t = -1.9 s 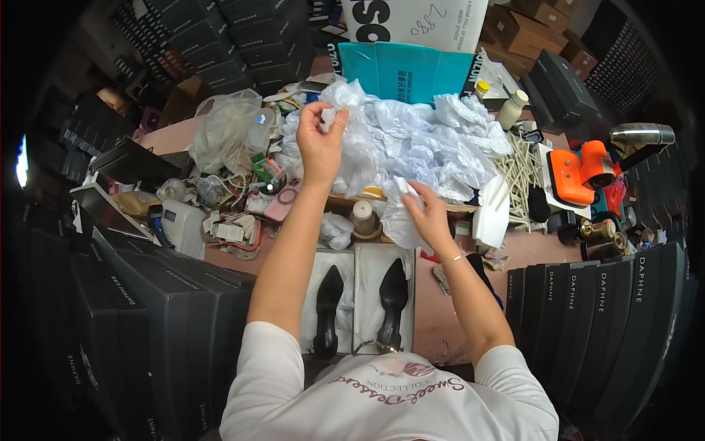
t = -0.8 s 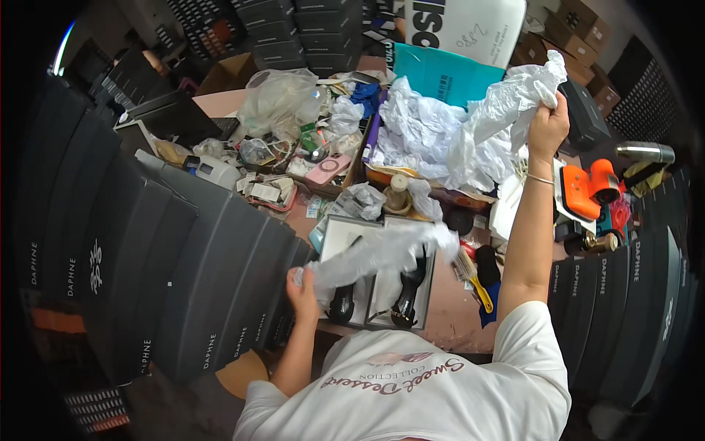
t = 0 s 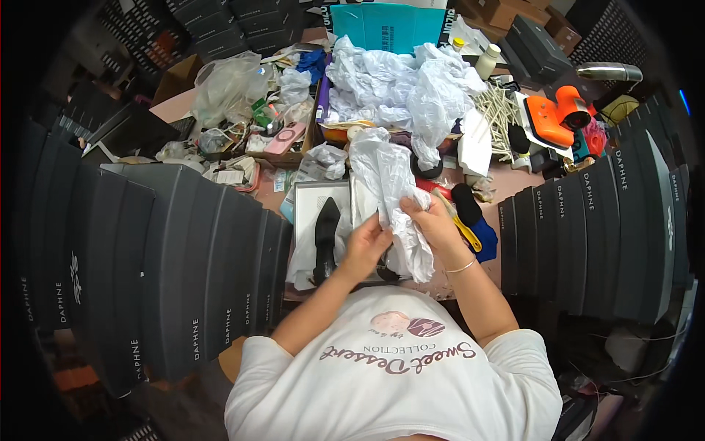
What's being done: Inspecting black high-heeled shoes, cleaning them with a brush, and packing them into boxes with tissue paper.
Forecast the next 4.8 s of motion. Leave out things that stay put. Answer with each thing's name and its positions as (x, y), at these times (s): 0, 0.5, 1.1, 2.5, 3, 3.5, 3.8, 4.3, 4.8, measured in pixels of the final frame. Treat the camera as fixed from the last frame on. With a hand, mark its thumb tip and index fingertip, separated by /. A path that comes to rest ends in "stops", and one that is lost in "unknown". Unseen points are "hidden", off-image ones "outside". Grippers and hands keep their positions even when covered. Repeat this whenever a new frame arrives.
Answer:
translucent white tissue sheet: (381, 176) (388, 202) (379, 190) (396, 252) (387, 238) (389, 250) (377, 235) (380, 244) (383, 244)
small white tissue piece: (413, 240) (447, 228) (420, 243) hidden hidden hidden hidden hidden hidden
left hand: (387, 226)/(388, 203) (371, 226)/(378, 223) (381, 245)/(389, 227) (346, 218)/(373, 207) (380, 239)/(383, 232) (383, 245)/(390, 229) (364, 221)/(371, 204) (380, 250)/(388, 236) (370, 252)/(382, 224)
right hand: (401, 204)/(396, 198) (449, 195)/(445, 192) (455, 191)/(437, 185) (422, 225)/(415, 213) (414, 251)/(402, 228) (409, 259)/(403, 226) (431, 264)/(425, 244) (407, 250)/(398, 226) (408, 254)/(403, 235)

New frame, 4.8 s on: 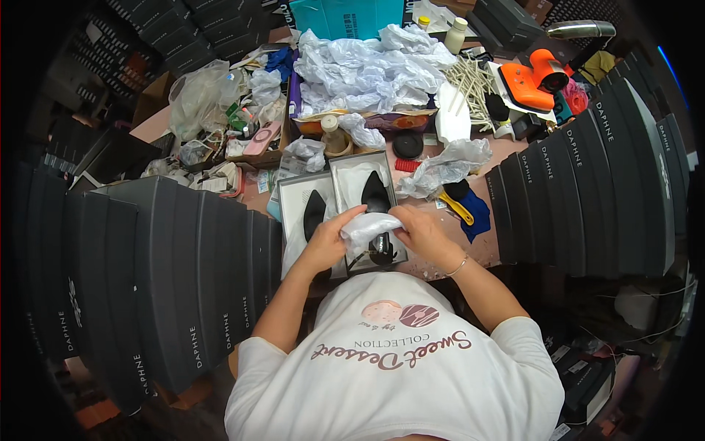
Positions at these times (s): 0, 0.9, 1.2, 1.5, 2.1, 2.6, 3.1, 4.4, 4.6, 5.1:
black high-heeled shoe: (377, 209) (377, 209) (374, 217) (384, 223) (394, 211) (387, 188) stops
translucent white tissue sheet: (368, 228) (373, 246) (387, 217) (385, 212) (380, 201) (379, 192) stops
crumpled white tissue paper: (444, 168) (444, 168) (444, 168) (444, 168) (444, 168) (444, 168) (411, 189) hidden hidden hidden
translucent white tissue sheet: (302, 155) (302, 155) (302, 155) (302, 155) (302, 155) (302, 155) (294, 100) (349, 180) (358, 182) (377, 185)
small white tissue piece: hidden hidden hidden hidden hidden hidden hidden hidden (407, 91) (423, 111)
left hand: (355, 238)/(363, 208) (373, 254)/(374, 248) (371, 237)/(367, 228) (387, 240)/(388, 240) (385, 247)/(391, 241) (309, 170)/(308, 145) (289, 116)/(285, 113) (353, 172)/(344, 165) (357, 178)/(350, 169) (366, 186)/(360, 175)
right hand: (394, 234)/(386, 215) (378, 267)/(375, 234) (388, 226)/(393, 208) (374, 206)/(374, 202) (379, 203)/(377, 176) (436, 157)/(435, 155) (418, 181)/(416, 176) (395, 121)/(400, 112) (410, 112)/(415, 110) (424, 146)/(428, 143)

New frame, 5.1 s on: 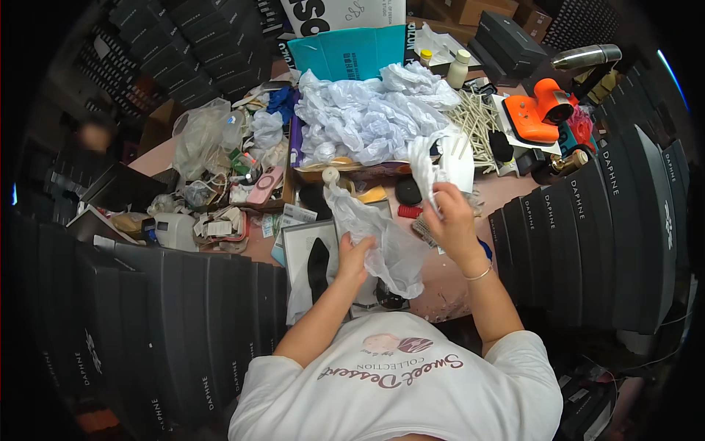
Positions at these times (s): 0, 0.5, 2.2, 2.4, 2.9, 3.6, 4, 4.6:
translucent white tissue sheet: (380, 237) (366, 257) (378, 282) (380, 277) (380, 287) (384, 287) (375, 291) (385, 288)
left hand: (369, 237)/(363, 225) (363, 263)/(363, 261) (366, 276)/(369, 257) (369, 281)/(373, 259) (375, 284)/(384, 274) (375, 280)/(377, 264) (370, 293)/(377, 280) (378, 298)/(381, 276)
right hand: (426, 205)/(430, 200) (387, 279)/(389, 263) (408, 266)/(406, 252) (407, 265)/(402, 250) (405, 286)/(385, 271) (392, 299)/(384, 280) (403, 299)/(386, 275) (412, 289)/(409, 276)

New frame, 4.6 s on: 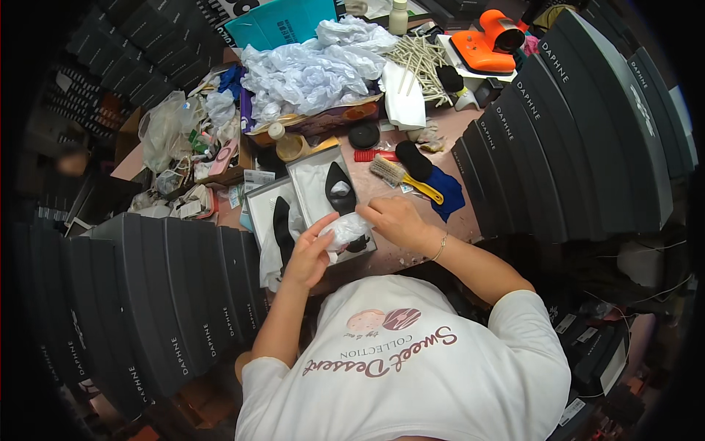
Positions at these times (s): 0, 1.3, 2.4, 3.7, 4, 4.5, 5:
black high-heeled shoe: (283, 232) (280, 220) (323, 257) (310, 225) (310, 215) (307, 211) (291, 233)
yellow-handled brush: (405, 179) (405, 179) (405, 179) (396, 174) (390, 190) (335, 141) (329, 158)
translucent white tissue sheet: (346, 229) (335, 336) hidden (310, 197) (310, 191) (301, 196) (289, 201)
left hand: (334, 236)/(337, 215) (274, 224)/(275, 225) (310, 250)/(335, 242) (304, 222)/(320, 232) (315, 220)/(310, 212) (311, 228)/(302, 207) (284, 226)/(302, 247)
right hand: (373, 226)/(365, 211) (338, 346)/(334, 322) (323, 245)/(325, 232) (414, 193)/(420, 189) (402, 207)/(401, 197) (394, 149)/(378, 133) (362, 178)/(350, 155)

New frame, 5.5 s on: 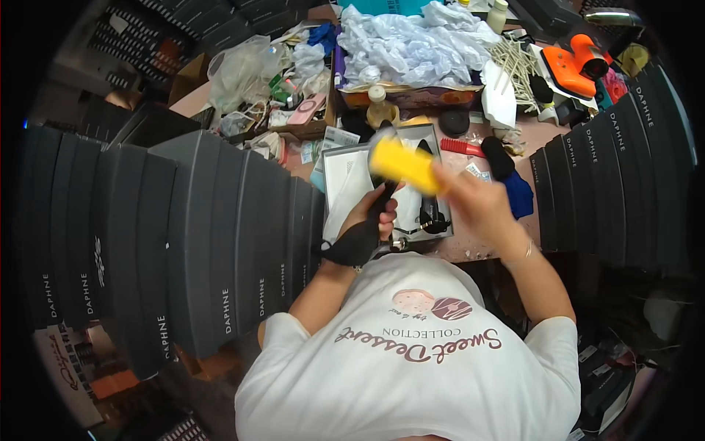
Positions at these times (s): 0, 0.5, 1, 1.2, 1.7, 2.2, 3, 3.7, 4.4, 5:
black high-heeled shoe: (372, 218) (390, 187) (407, 203) (416, 191) (417, 202) (359, 202) (365, 181) stops
black high-heeled shoe: (430, 204) (430, 204) (430, 204) (430, 204) (430, 204) (430, 204) (430, 204) (425, 193) (408, 223) (396, 189)
yellow-handled brush: (410, 168) (361, 203) (431, 180) (472, 160) (480, 175) (447, 186) (463, 177) (391, 266) (523, 174) (497, 171)
translucent white tissue sheet: (426, 167) (426, 167) hidden hidden hidden hidden hidden (427, 175) (414, 201) (395, 184)
translucent white tissue sheet: (390, 168) (391, 167) hidden hidden hidden hidden hidden hidden (361, 216) (361, 216)
left hand: (379, 186)/(400, 188) (371, 192)/(390, 194) (417, 228)/(411, 172) (421, 234)/(431, 199) (416, 219)/(416, 205) (345, 169)/(357, 168) (369, 197)/(390, 202) (425, 188)/(439, 213) (416, 235)/(419, 246) (381, 205)/(377, 192)
right hand: (448, 192)/(435, 165) (379, 250)/(384, 193) (426, 189)/(416, 195) (475, 176)/(464, 159) (506, 200)/(496, 175) (449, 221)/(459, 194) (438, 214)/(436, 200) (417, 267)/(413, 255) (509, 200)/(508, 179) (516, 193)/(514, 178)

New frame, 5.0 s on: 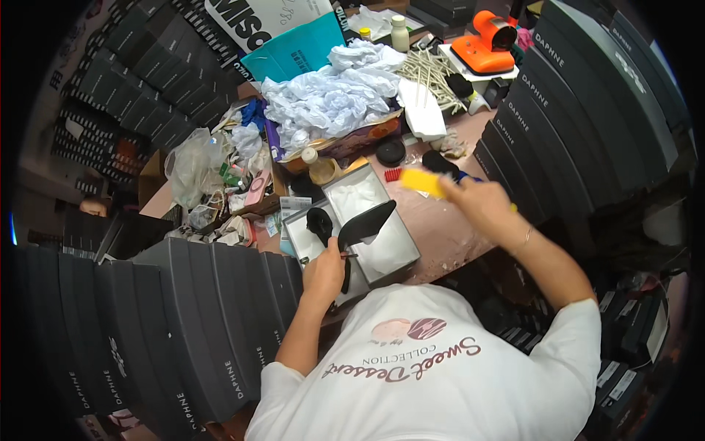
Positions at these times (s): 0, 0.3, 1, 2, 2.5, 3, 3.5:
black high-heeled shoe: (355, 234) (341, 249) (353, 240) (354, 240) (441, 222) (445, 236) (394, 294)
yellow-handled brush: (432, 185) (432, 199) (408, 216) stops
translucent white tissue sheet: (350, 230) (341, 226) (355, 213) (348, 215) (437, 203) hidden hidden
white shoe dust bag: (377, 237) (377, 237) (377, 237) (374, 234) (373, 233) (373, 205) (344, 290)
left hand: (342, 253)/(336, 243) (347, 253)/(348, 255) (363, 241)/(369, 243) (367, 241)/(380, 239) (357, 201)/(345, 198) (363, 250)/(357, 250) (342, 296)/(343, 284)
right hand: (457, 197)/(450, 184) (440, 216)/(438, 193) (354, 227)/(350, 171) (382, 289)/(372, 251) (472, 258)/(464, 245) (517, 221)/(479, 231) (455, 268)/(424, 274)

